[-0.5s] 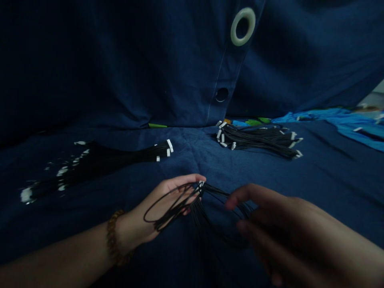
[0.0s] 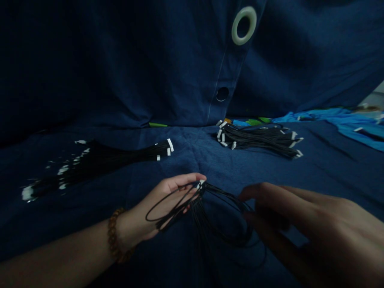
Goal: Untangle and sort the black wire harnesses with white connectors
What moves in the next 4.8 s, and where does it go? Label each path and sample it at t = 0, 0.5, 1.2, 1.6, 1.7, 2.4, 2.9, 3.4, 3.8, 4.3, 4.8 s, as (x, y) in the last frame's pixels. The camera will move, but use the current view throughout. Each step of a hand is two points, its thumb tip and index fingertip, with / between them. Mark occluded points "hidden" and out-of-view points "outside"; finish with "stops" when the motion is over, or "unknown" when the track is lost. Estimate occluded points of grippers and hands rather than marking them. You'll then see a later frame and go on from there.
black wire harness with white connectors: (200, 198) (201, 200) (200, 198) (201, 197) (200, 198) (205, 206) (205, 207) (206, 209) (208, 213) (200, 194) (200, 198)
right hand: (252, 220)/(240, 205) (209, 228)/(210, 248) (301, 156)/(274, 174) (265, 197)/(259, 203) (253, 214)/(249, 224) (232, 218)/(235, 232) (231, 216)/(236, 232) (230, 216)/(231, 228) (226, 217)/(226, 229) (260, 222)/(251, 212) (206, 221)/(211, 243)

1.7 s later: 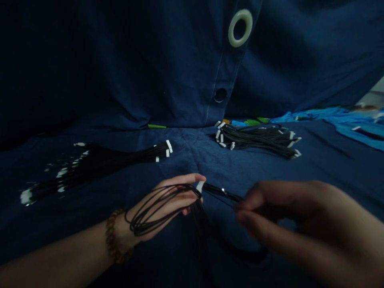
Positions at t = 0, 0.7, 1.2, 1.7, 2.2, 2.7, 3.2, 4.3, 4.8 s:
black wire harness with white connectors: (199, 198) (203, 207) (204, 208) (204, 210) (206, 214) (198, 195) (198, 199) stops
left hand: (201, 195)/(205, 180) (205, 201)/(213, 187) (205, 201)/(213, 189) (204, 205)/(210, 190) (207, 208)/(215, 195) (200, 189)/(205, 180) (204, 192)/(206, 179) (195, 185)/(203, 177) (200, 194)/(202, 179)
right hand: (250, 214)/(246, 225) (230, 218)/(233, 233) (229, 217)/(234, 233) (229, 217)/(229, 229) (225, 218)/(225, 230) (258, 222)/(249, 212) (205, 222)/(210, 244) (209, 223)/(202, 239) (209, 232)/(212, 250)

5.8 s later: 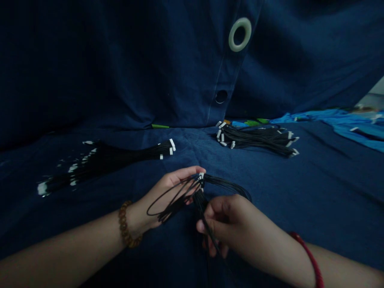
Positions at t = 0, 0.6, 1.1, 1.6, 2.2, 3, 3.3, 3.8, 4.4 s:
black wire harness with white connectors: (200, 190) (200, 188) (199, 185) (201, 190) (204, 195) (205, 194) (207, 197) (201, 186) (201, 190)
right hand: (195, 220)/(204, 234) (219, 211)/(209, 209) (335, 97)/(336, 93) (236, 208)/(236, 224) (230, 206)/(232, 218) (238, 206)/(232, 224) (234, 209)/(230, 224) unknown

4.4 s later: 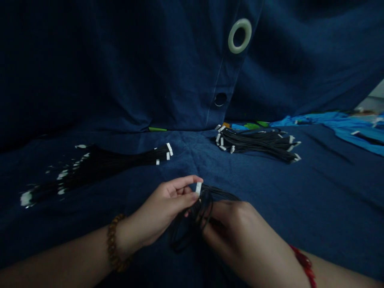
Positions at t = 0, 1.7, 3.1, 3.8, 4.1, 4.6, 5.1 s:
black wire harness with white connectors: (198, 203) (199, 199) (207, 210) (201, 203) (198, 200) (197, 203) (195, 199)
left hand: (201, 195)/(203, 181) (200, 197)/(202, 180) (206, 206)/(211, 191) (204, 201)/(206, 184) (202, 195)/(202, 180) (201, 195)/(203, 181) (198, 193)/(199, 176)
right hand: (203, 222)/(201, 236) (247, 180)/(241, 190) (230, 219)/(220, 224) (248, 218)/(245, 220) unknown

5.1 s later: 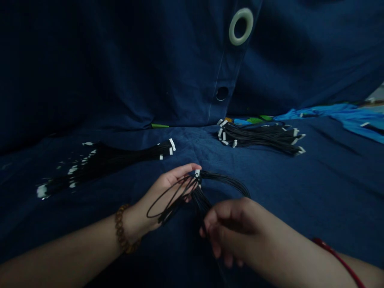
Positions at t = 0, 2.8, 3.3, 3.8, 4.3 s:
black wire harness with white connectors: (197, 188) (206, 198) (208, 203) (201, 194) (201, 194)
left hand: (200, 183)/(201, 168) (206, 196)/(212, 183) (209, 200)/(216, 188) (204, 189)/(207, 175) (204, 186)/(208, 173)
right hand: (212, 229)/(202, 238) (236, 208)/(236, 225) (228, 208)/(224, 223) (245, 220)/(232, 205) unknown

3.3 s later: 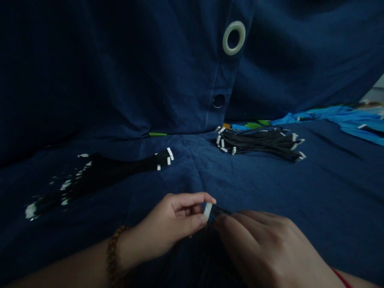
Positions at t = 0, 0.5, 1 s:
black wire harness with white connectors: (208, 223) (201, 212) (200, 212)
left hand: (209, 219)/(216, 204) (203, 206)/(207, 189) (203, 203)/(207, 188)
right hand: (230, 230)/(226, 248) (249, 244)/(234, 226) unknown

